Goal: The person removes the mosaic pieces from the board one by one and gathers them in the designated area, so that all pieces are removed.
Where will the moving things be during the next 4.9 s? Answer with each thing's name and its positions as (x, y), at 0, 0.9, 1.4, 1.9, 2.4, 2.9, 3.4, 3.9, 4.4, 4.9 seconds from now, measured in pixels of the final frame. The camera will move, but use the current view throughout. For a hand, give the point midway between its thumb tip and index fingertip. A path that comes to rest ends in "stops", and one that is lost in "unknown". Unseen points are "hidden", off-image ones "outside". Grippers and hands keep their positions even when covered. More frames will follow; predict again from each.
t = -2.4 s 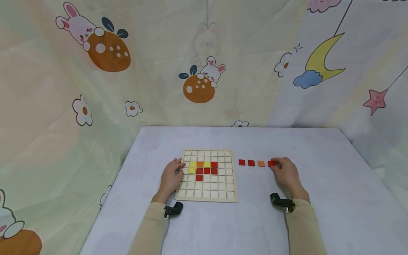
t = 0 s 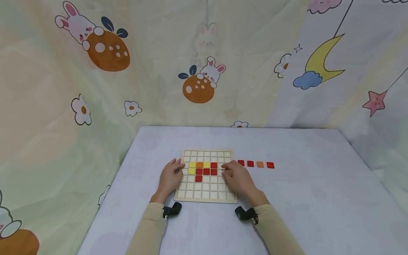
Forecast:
red square tile: (214, 172) (214, 172) (214, 172) (214, 172) (214, 172) (214, 171) (220, 168) (235, 166) (243, 163) (257, 160)
right hand: (223, 172) (216, 174) (215, 174) (215, 175) (214, 174) (215, 173) (221, 169) (236, 166) (246, 163) (259, 162)

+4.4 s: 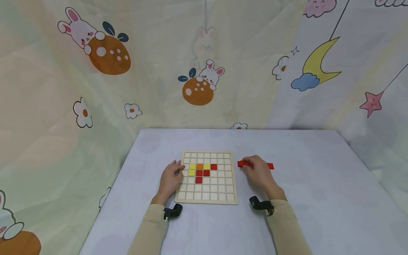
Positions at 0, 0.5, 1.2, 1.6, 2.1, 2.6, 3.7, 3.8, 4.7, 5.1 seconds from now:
red square tile: (242, 164) (256, 161) (258, 163) (249, 166) (244, 170) stops
right hand: (245, 164) (259, 163) (260, 164) (251, 167) (246, 171) (244, 173) (243, 171) (242, 170) (226, 170) (222, 169)

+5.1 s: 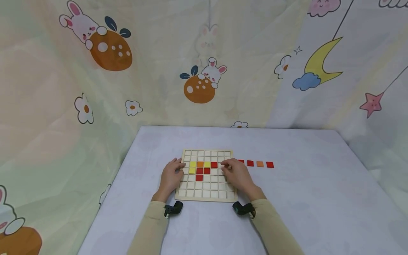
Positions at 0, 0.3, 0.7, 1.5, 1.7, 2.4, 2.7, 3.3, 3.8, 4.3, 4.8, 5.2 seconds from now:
red square tile: (214, 165) (214, 165) (214, 165) (215, 165) (214, 165) (216, 165) (219, 167) (230, 169) (240, 167) (248, 166) (254, 165) (255, 167)
right hand: (223, 167) (219, 166) (215, 166) (215, 166) (215, 166) (216, 166) (220, 168) (230, 171) (241, 168) (250, 167) (257, 167) (258, 168)

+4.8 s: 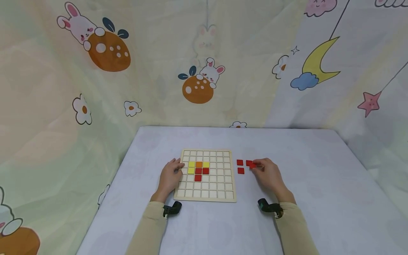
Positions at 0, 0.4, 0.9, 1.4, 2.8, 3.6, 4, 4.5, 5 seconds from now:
right hand: (255, 167) (256, 167) (254, 171) (253, 172) (242, 172) (221, 177) (212, 179) (202, 178) (200, 180)

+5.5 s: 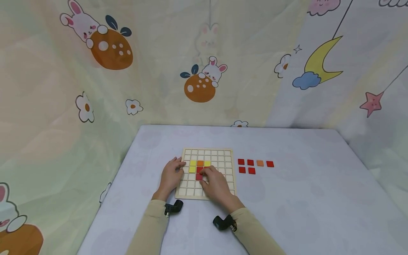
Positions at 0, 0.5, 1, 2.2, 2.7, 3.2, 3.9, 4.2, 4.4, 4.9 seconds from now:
red square tile: (200, 177) (199, 177) (201, 175) (225, 165) (239, 162) (245, 164) (259, 168) (262, 169) stops
right hand: (200, 179) (200, 178) (202, 176) (225, 166) (241, 163) (247, 165) (262, 169) (265, 170) stops

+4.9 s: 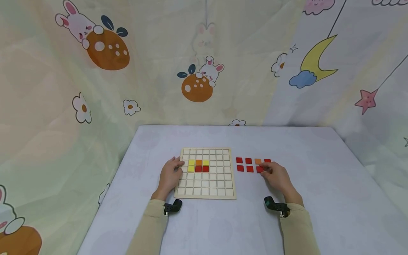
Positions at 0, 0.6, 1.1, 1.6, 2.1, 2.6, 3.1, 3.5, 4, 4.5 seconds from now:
right hand: (264, 170) (263, 170) (264, 170) (255, 162) (231, 167) (220, 170) (210, 169) (209, 170) stops

